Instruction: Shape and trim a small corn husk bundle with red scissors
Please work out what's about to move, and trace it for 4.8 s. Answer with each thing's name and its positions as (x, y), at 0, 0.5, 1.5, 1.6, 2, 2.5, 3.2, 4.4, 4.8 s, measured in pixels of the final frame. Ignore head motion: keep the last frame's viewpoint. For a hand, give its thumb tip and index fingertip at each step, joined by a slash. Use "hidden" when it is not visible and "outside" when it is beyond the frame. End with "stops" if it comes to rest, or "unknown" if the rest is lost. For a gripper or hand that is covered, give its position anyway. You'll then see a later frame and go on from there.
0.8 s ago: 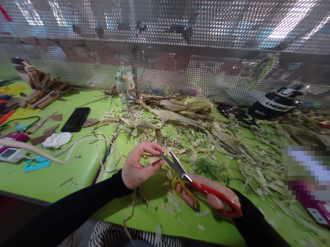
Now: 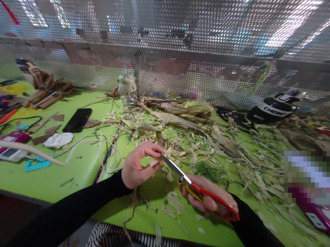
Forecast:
red and yellow handled scissors: (194, 187) (199, 194) (184, 163) (184, 163) (184, 163) (182, 166) (184, 163) (184, 165) (181, 164)
small corn husk bundle: (156, 161) (157, 157) (159, 156) (159, 156) (157, 153) (157, 153) (158, 154) stops
left hand: (161, 161)/(158, 159) (162, 160)/(161, 155) (162, 158)/(158, 155) (162, 158)/(158, 155) (162, 156)/(156, 153) (161, 156)/(158, 153) (156, 154)/(158, 153) (156, 152)/(157, 150) (157, 154)/(158, 155)
right hand: (210, 203)/(186, 195) (213, 224)/(184, 188) (178, 170)/(188, 161) (178, 170)/(189, 162) (179, 168)/(191, 161) (179, 170)/(193, 172) (177, 170)/(190, 164) (174, 172)/(185, 163) (175, 171)/(187, 161)

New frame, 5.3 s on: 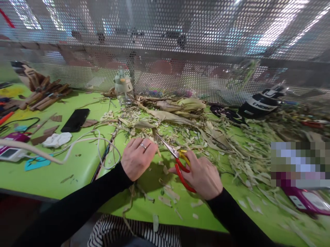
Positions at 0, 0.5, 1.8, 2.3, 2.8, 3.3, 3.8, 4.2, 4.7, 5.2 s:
red and yellow handled scissors: (178, 157) (186, 149) (186, 148) (186, 148) (186, 148) (186, 148) (186, 151) (192, 149) (183, 155) (184, 158)
small corn husk bundle: (157, 148) (159, 146) (166, 155) (161, 155) (162, 151) (164, 151) (160, 147) (158, 146) stops
left hand: (154, 147)/(155, 148) (158, 146)/(157, 142) (165, 156)/(164, 153) (160, 152)/(159, 153) (159, 147)/(158, 146) (164, 151)/(161, 149) (159, 144)/(157, 143) (158, 142)/(157, 140) (161, 146)/(158, 144) (162, 149)/(158, 145)
right hand: (172, 162)/(184, 159) (187, 156)/(192, 147) (167, 152)/(167, 155) (164, 154)/(164, 157) (160, 156)/(159, 159) (163, 154)/(160, 154) (187, 160)/(192, 152) (187, 158)/(194, 150) (177, 169)/(185, 155) (179, 168)/(193, 162)

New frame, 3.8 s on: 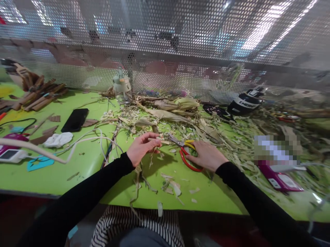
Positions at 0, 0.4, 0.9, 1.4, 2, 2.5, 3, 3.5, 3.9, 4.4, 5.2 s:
red and yellow handled scissors: (184, 146) (190, 143) (182, 149) (183, 151) (188, 145) (196, 143) stops
left hand: (161, 140)/(159, 139) (160, 137)/(158, 136) (163, 141)/(159, 140) (164, 143)/(160, 141) (159, 140)/(157, 133) (163, 146)/(160, 140) (165, 147)/(162, 142) stops
right hand: (185, 154)/(189, 147) (185, 151)/(191, 144) (177, 161)/(183, 149) (179, 160)/(191, 154) (187, 149)/(189, 140) (164, 142)/(164, 141) (166, 145)/(166, 144) (167, 145)/(167, 149) (166, 147)/(166, 148) (167, 147)/(168, 146) (168, 147)/(169, 145)

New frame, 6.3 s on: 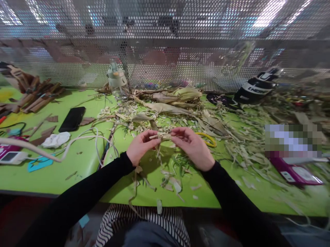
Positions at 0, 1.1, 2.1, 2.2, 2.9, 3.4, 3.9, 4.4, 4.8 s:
small corn husk bundle: (163, 137) (166, 142) (166, 141) (166, 141) (168, 148) (165, 144) (163, 144) (167, 139) (167, 139)
left hand: (163, 140)/(158, 135) (167, 146)/(166, 140) (165, 146)/(165, 141) (164, 144)/(164, 140) (167, 148)/(159, 152) (170, 148)/(165, 142) (163, 149)/(160, 145) (168, 142)/(170, 141) (169, 141)/(169, 138)
right hand: (174, 136)/(174, 130) (168, 144)/(171, 150) (172, 142)/(175, 152) (173, 140)/(175, 150) (165, 151)/(167, 146) (164, 150)/(162, 150) (163, 152)/(164, 156) (163, 144)/(165, 150) (162, 142)/(162, 149)

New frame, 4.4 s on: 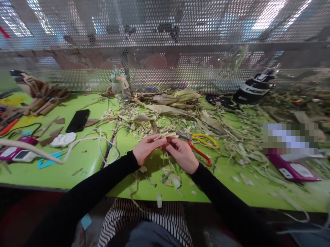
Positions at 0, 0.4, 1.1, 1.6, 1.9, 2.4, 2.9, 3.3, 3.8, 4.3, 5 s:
small corn husk bundle: (166, 137) (165, 138) (166, 142) (164, 141) (162, 142) (158, 141) (162, 137) stops
left hand: (167, 140)/(168, 139) (167, 139)/(168, 137) (169, 145)/(166, 142) (170, 148)/(164, 140) (167, 148)/(164, 140) (160, 142)/(159, 138) (162, 140)/(159, 137) (163, 140)/(161, 142) (164, 139)/(160, 141) (166, 141)/(160, 139) (163, 138)/(159, 136)
right hand: (162, 142)/(164, 148) (161, 141)/(161, 147) (174, 139)/(173, 139) (168, 142)/(167, 138) (166, 143)/(168, 145) (162, 143)/(163, 147) (166, 139)/(165, 139) (164, 140)/(165, 138) (166, 137)/(165, 138) (165, 139)/(166, 139) (167, 138)/(165, 135)

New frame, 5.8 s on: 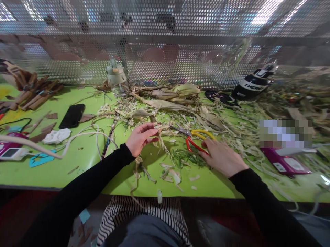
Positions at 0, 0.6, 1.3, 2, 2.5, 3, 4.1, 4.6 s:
red and yellow handled scissors: (192, 136) (191, 138) (189, 151) (179, 157) (180, 156) (182, 156) (194, 152) (216, 142)
left hand: (158, 129)/(156, 127) (163, 136)/(160, 131) (156, 127)/(154, 124) (156, 128)/(154, 124) (157, 128)/(155, 125) (157, 130)/(156, 126) (158, 129)/(156, 126) (165, 135)/(161, 131)
right hand: (199, 148)/(200, 147) (201, 146)/(199, 139) (198, 147)/(184, 151) (181, 157)/(176, 162) (179, 156)/(181, 164) (180, 156)/(179, 165) (188, 154)/(189, 159) (178, 135)/(176, 128)

